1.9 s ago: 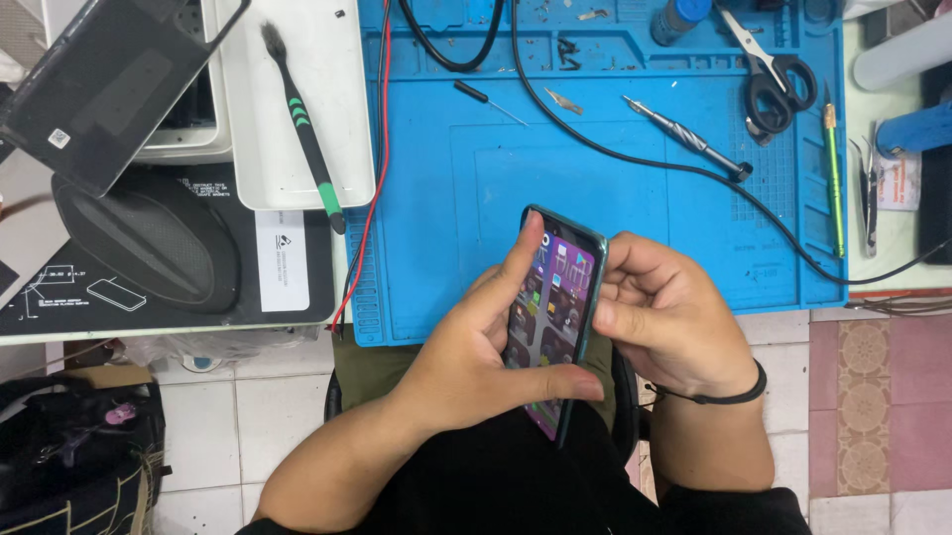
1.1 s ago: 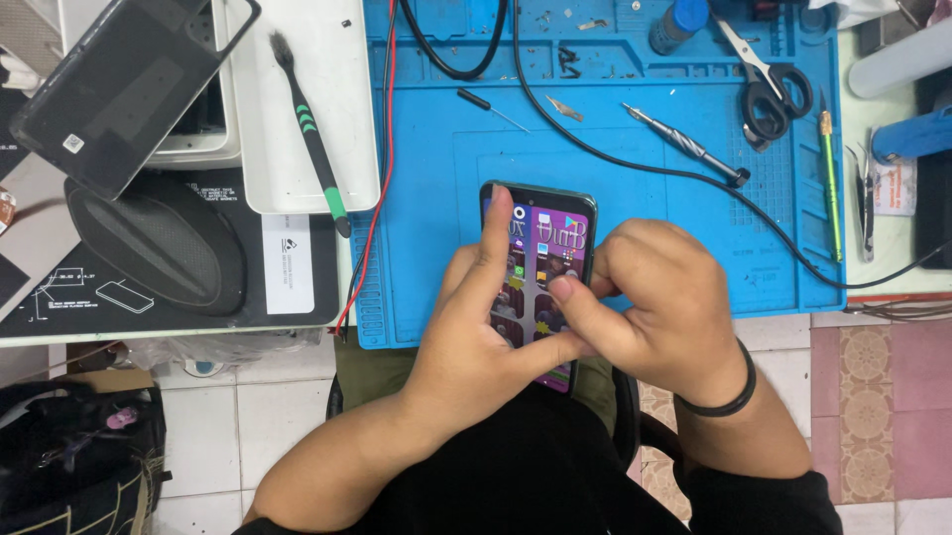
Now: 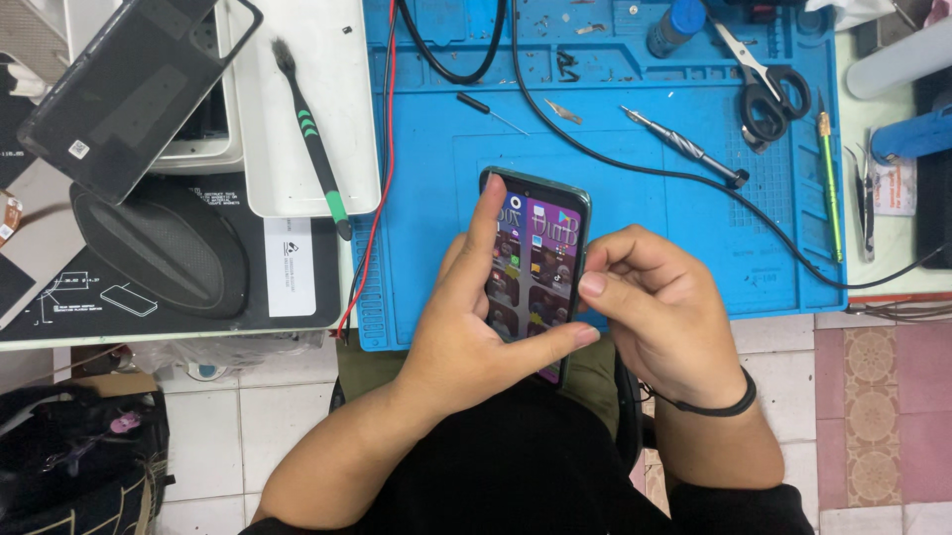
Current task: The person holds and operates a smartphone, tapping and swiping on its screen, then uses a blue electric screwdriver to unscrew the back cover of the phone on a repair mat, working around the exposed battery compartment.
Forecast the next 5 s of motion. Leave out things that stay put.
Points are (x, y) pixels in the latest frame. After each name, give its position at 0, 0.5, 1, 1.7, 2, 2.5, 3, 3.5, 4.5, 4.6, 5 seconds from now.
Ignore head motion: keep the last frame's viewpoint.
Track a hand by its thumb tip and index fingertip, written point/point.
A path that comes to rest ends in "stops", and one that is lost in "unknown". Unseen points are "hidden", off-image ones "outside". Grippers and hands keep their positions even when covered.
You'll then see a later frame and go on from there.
teal smartphone without back cover: (530, 278) (521, 282) (506, 285) (508, 300) (500, 298) (500, 300) (550, 308) (555, 311) (547, 316) (546, 316) (547, 325)
left hand: (584, 340)/(488, 178) (553, 333)/(494, 168) (537, 341)/(476, 178) (532, 357)/(487, 185) (516, 352)/(480, 189) (522, 353)/(481, 190) (582, 373)/(537, 201) (600, 373)/(528, 213) (592, 349)/(541, 230) (594, 354)/(535, 233) (599, 370)/(520, 234)
right hand: (592, 278)/(589, 267) (616, 250)/(632, 232) (633, 251)/(644, 233) (732, 318)/(757, 290) (861, 324)/(886, 312) (857, 305)/(900, 306) (907, 309)/(919, 306) (614, 316)/(629, 278) (606, 302)/(628, 283) (607, 303)/(627, 285) (616, 312)/(631, 283)

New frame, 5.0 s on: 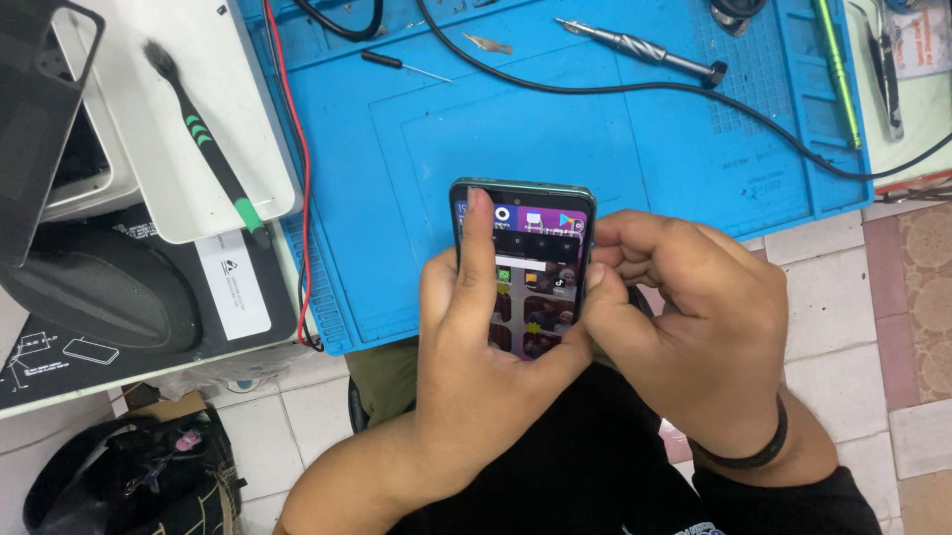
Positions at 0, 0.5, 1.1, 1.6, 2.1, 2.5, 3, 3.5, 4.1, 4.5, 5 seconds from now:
teal smartphone without back cover: (524, 290) (514, 304) (499, 286) (505, 287) (516, 257) (492, 253) (486, 272) (464, 287) stops
left hand: (595, 324)/(469, 198) (579, 347)/(454, 208) (563, 333)/(429, 201) (577, 334)/(442, 195) (560, 323)/(435, 162) (496, 234)/(459, 133) (492, 230)/(460, 138) (409, 202)/(510, 221) (391, 214)/(508, 174) (393, 220)/(504, 176) (393, 233)/(511, 174)
right hand: (597, 260)/(606, 226) (585, 287)/(593, 249) (517, 313)/(573, 266) (525, 291)/(598, 291) (533, 258)/(592, 253) (485, 266)/(552, 252) (489, 255)/(556, 267) (442, 338)/(478, 261) (428, 369)/(446, 292) (430, 355)/(445, 282) (435, 354)/(441, 297)

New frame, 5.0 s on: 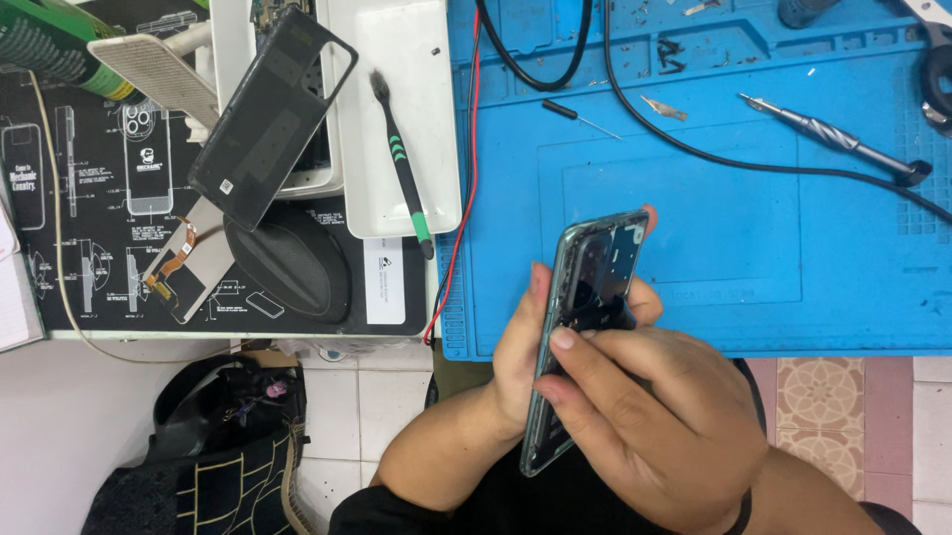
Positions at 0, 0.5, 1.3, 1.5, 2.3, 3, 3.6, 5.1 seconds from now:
teal smartphone without back cover: (582, 334) (578, 300) (587, 308) (587, 307) (591, 310) (597, 331) (597, 323) (599, 286)
left hand: (529, 264)/(647, 228) (575, 254)/(568, 190) (604, 276)/(557, 202) (607, 274)/(562, 202) (612, 278)/(562, 201) (598, 276)/(606, 214) (612, 288)/(599, 211) (650, 280)/(551, 171)
right hand: (541, 385)/(565, 335) (590, 331)/(647, 271) (623, 317)/(668, 281) (623, 318)/(671, 283) (628, 332)/(676, 303) (638, 371)/(663, 320) (660, 344)/(677, 294) (675, 277)/(692, 202)

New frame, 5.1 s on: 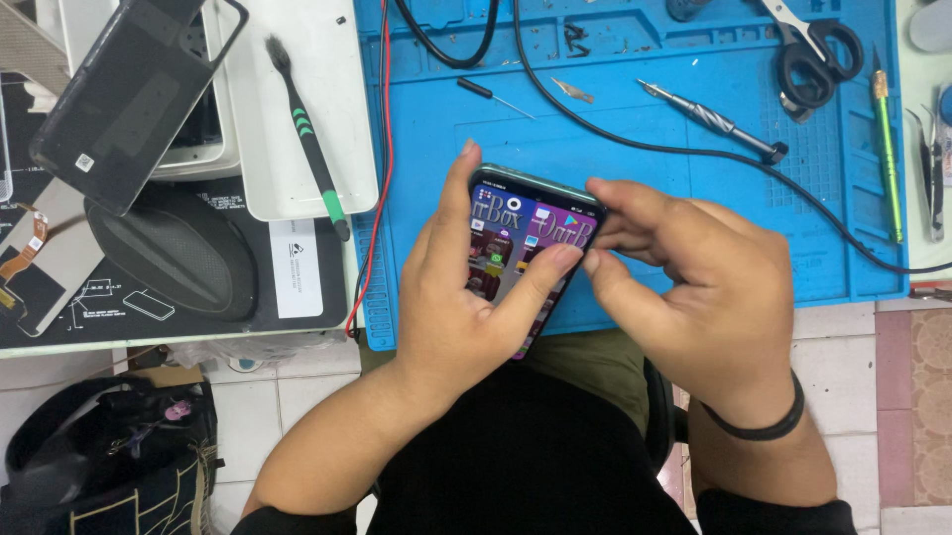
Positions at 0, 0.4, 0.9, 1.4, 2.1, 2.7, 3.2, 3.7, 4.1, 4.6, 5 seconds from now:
teal smartphone without back cover: (521, 265) (513, 230) (480, 251) (480, 261) (489, 258) (454, 269) (433, 281) (433, 264) (436, 263) (433, 277) (428, 276)
left hand: (568, 256)/(469, 150) (557, 219)/(462, 105) (506, 222)/(452, 118) (503, 226)/(440, 123) (512, 211)/(451, 113) (470, 214)/(429, 114) (436, 222)/(404, 132) (444, 210)/(386, 125) (440, 210)/(388, 132) (437, 228)/(377, 148) (445, 245)/(364, 156)
right hand: (590, 252)/(601, 179) (588, 186)/(582, 134) (564, 194)/(545, 153) (577, 195)/(550, 149) (594, 184)/(563, 133) (547, 189)/(517, 143) (502, 203)/(486, 170) (515, 190)/(478, 140) (505, 272)/(511, 221) (506, 266)/(506, 247) (506, 278)/(507, 261)

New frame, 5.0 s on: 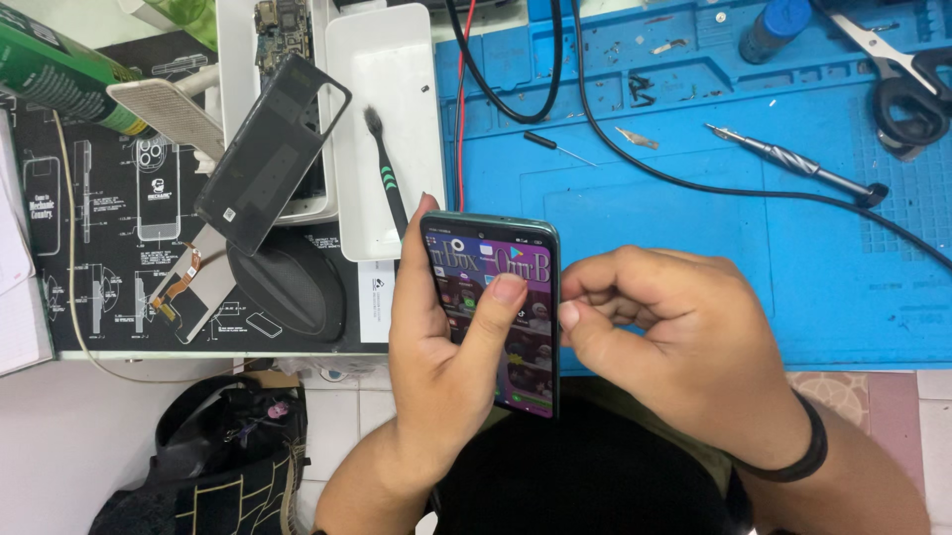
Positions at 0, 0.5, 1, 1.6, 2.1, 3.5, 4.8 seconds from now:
teal smartphone without back cover: (492, 312) (501, 325) (501, 344) (500, 351) (509, 349) (519, 362) (525, 361)
left hand: (509, 284)/(440, 201) (498, 283)/(456, 204) (480, 295)/(456, 217) (474, 296)/(474, 225) (491, 286)/(496, 243) (505, 310)/(499, 250) (517, 310)/(507, 246)
right hand: (566, 317)/(568, 301) (558, 340)/(558, 291) (546, 353)/(568, 279) (537, 355)/(555, 283) (560, 344)/(571, 287) (587, 366)/(597, 308) (532, 378)/(608, 342)

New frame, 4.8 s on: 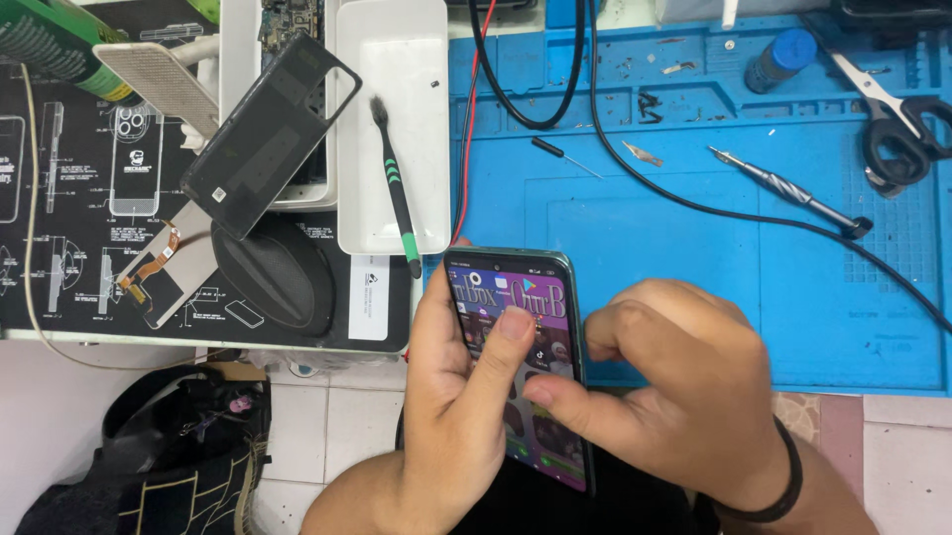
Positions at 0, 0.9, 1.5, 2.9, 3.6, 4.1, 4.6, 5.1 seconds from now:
teal smartphone without back cover: (519, 367) (531, 389) (546, 388) (565, 381) (573, 381) (567, 392) (564, 376) (557, 352)
left hand: (516, 315)/(507, 250) (517, 318)/(530, 269) (557, 339)/(544, 269) (573, 335)/(552, 271) (577, 331)/(559, 270) (562, 333)/(555, 267) (574, 331)/(560, 268) (558, 312)/(525, 240)
right hand: (525, 385)/(603, 353) (532, 389)/(609, 385) (570, 380)/(620, 376) (585, 396)/(657, 399) (590, 391)/(659, 395) (575, 413)/(647, 410) (591, 381)/(655, 392) (604, 375)/(649, 327)

